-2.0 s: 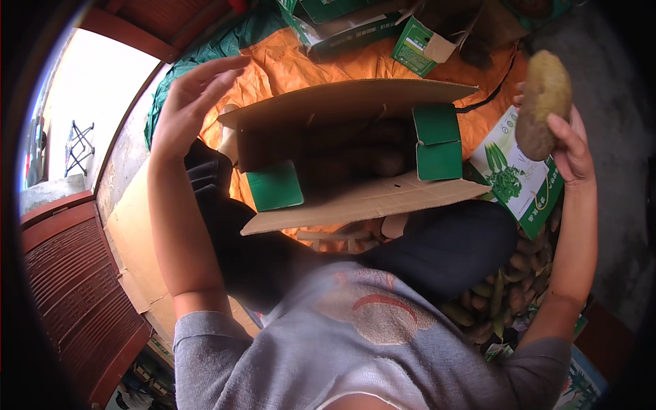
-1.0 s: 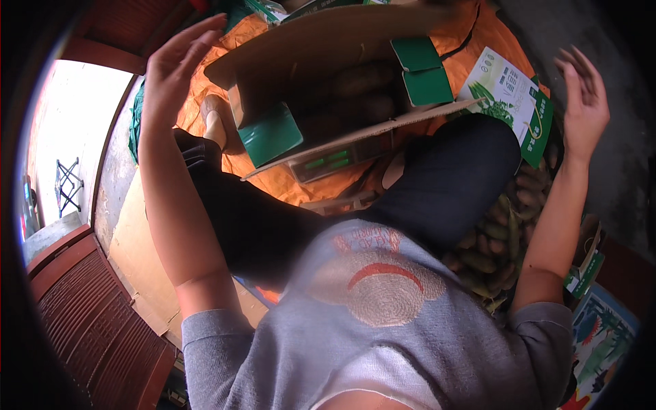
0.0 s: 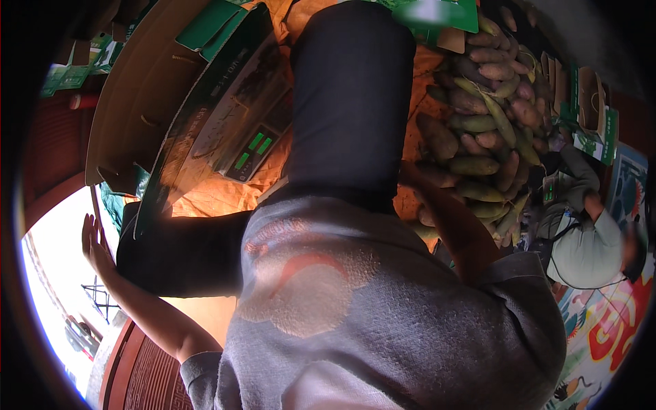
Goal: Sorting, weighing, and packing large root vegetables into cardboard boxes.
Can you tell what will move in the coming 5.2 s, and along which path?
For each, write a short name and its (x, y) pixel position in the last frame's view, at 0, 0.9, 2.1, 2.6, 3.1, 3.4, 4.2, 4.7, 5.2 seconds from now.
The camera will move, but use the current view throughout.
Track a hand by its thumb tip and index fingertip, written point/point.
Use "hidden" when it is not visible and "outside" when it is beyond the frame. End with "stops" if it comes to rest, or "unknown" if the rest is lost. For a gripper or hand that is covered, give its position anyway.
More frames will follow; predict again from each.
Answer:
green cardboard box with two green end flaps: (184, 108) (184, 108) (78, 230) (196, 326) (288, 346) (279, 347) hidden hidden hidden
green and white cardboard box with yellow handles: (433, 14) (433, 14) (433, 14) (433, 14) (433, 14) (433, 14) outside outside (144, 4)
left hand: (89, 226)/(86, 214) (56, 206)/(52, 192) (71, 258)/(72, 257) (179, 361)/(181, 367) (263, 382)/(264, 382) (240, 377)/(221, 367) (89, 146)/(82, 123) (103, 110)/(98, 94) (57, 125)/(56, 117)
right hand: (392, 171)/(390, 168) outside (61, 200)/(63, 202) (196, 320)/(198, 317) (194, 348)/(192, 351) (98, 231)/(83, 242) (444, 6)/(444, 6) unknown

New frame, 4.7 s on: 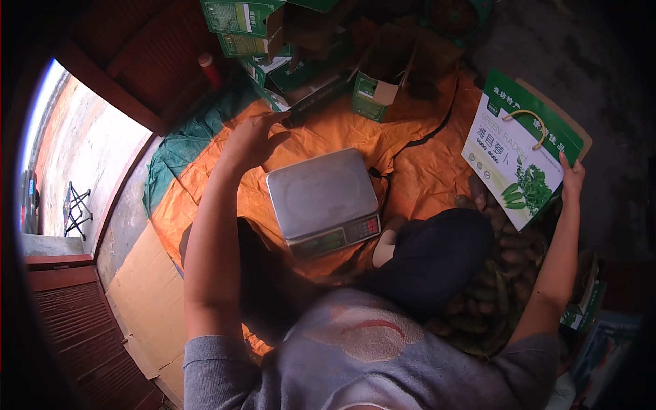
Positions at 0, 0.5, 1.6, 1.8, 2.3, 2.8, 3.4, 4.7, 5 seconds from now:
green and white cardboard box with yellow handles: (523, 149) (386, 107) (318, 184) (317, 184) (318, 196) (318, 196) (318, 196) (319, 182) (311, 187)
brownish-green root vegetable: hidden hidden hidden hidden hidden (445, 288) (445, 293) (295, 202) (308, 215)
left hand: (287, 134)/(286, 114) (255, 96)/(239, 77) (237, 150)/(234, 150) (234, 149)/(230, 150) (228, 150)/(226, 143) (155, 152)/(171, 144) (146, 175)/(160, 167) (243, 152)/(247, 145) (235, 157)/(241, 152)
right hand: (562, 152)/(563, 147) (511, 113)/(507, 92) (412, 182)/(407, 176) (409, 184)/(404, 179) (478, 183)/(478, 162) (450, 297)/(463, 283) (435, 305)/(457, 293) (313, 209)/(301, 181) (307, 217)/(300, 206)

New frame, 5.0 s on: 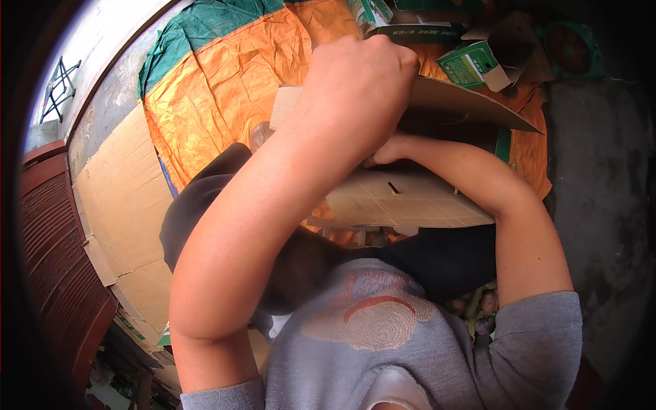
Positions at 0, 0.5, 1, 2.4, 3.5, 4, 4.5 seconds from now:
green and white cardboard box with yellow handles: (415, 149) (404, 148) (421, 151) (421, 151) (394, 158) stops
plump brown root vegetable: hidden hidden hidden (536, 263) (410, 155) (409, 156) (406, 147)
left hand: (381, 78)/(390, 75) (396, 79)/(387, 70) outside (472, 162)/(472, 145) (427, 250)/(437, 223) stops
right hand: (370, 165)/(360, 146) (418, 173)/(401, 127) (488, 264)/(491, 259) (531, 262)/(547, 262) (432, 163)/(402, 130) (432, 167)/(402, 135) (424, 156)/(405, 118)

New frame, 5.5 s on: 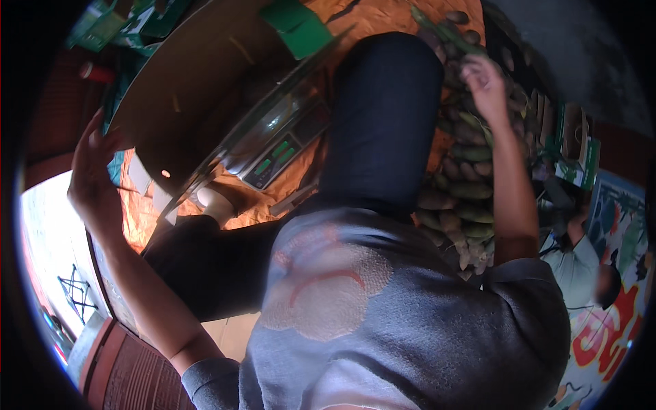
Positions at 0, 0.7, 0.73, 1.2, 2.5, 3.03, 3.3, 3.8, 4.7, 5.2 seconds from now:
thick brown root vegetable with yellow tip: hidden (425, 196) (425, 198) (424, 198) outside (194, 123) (206, 123) stops
left hand: (100, 141)/(101, 118) (70, 225)/(68, 215) (71, 224)/(70, 214) (77, 227)/(75, 216) (121, 122)/(121, 110) (121, 119)/(125, 115) (119, 123)/(122, 116) (83, 157)/(79, 141) (92, 212)/(91, 205) (90, 217)/(91, 211)
right hand: (465, 69)/(467, 55) (433, 212)/(435, 188) (433, 212)/(435, 188) (434, 204)/(431, 189) (262, 33)/outside (206, 138)/(182, 131) (187, 87)/(160, 77) (461, 114)/(460, 102) (465, 196)/(470, 185) (451, 200)/(449, 187)

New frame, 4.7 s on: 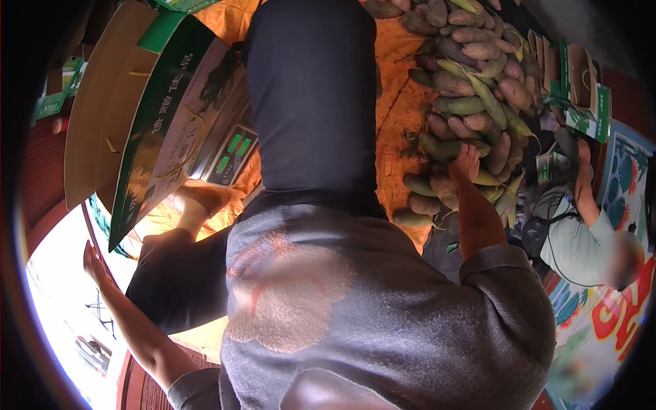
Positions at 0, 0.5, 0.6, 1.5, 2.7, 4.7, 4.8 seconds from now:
long curved green radish: (453, 150) (461, 153) (457, 149) hidden (208, 96) stops
left hand: (89, 243)/(88, 236) (89, 248)/(89, 242) (83, 245)/(83, 239) (72, 180)/(68, 168) (55, 199)/(57, 184) (45, 216)/(46, 200) (43, 209)/(45, 192)
right hand: (459, 159)/(463, 145) (444, 165)/(440, 149) (440, 160)/(438, 145) unknown

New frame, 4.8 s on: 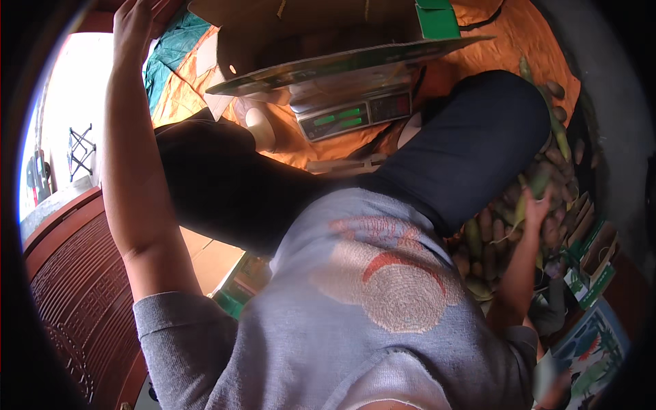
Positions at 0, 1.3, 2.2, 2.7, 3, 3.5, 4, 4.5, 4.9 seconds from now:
green and white cardboard box with yellow handles: (330, 49) (320, 41) (320, 40) (320, 40) (320, 40) (320, 40) (320, 40) (313, 31) (324, 36)
short green radish: (536, 184) (343, 64) stops
round pinkish-brown root vegetable: hidden hidden (464, 264) (464, 264) (464, 264) (468, 247) (568, 151) outside (303, 39)
left hand: outside outside (139, 44)/(147, 41) (132, 52)/(138, 50) (120, 69)/(121, 68) (117, 51)/(121, 47) outside outside outside
right hand: (526, 185)/(542, 183) outside (512, 230)/(516, 224) (466, 261)/(478, 252) (453, 259)/(466, 252) (458, 245)/(477, 240) (565, 149)/(592, 152) outside (344, 59)/(319, 29)

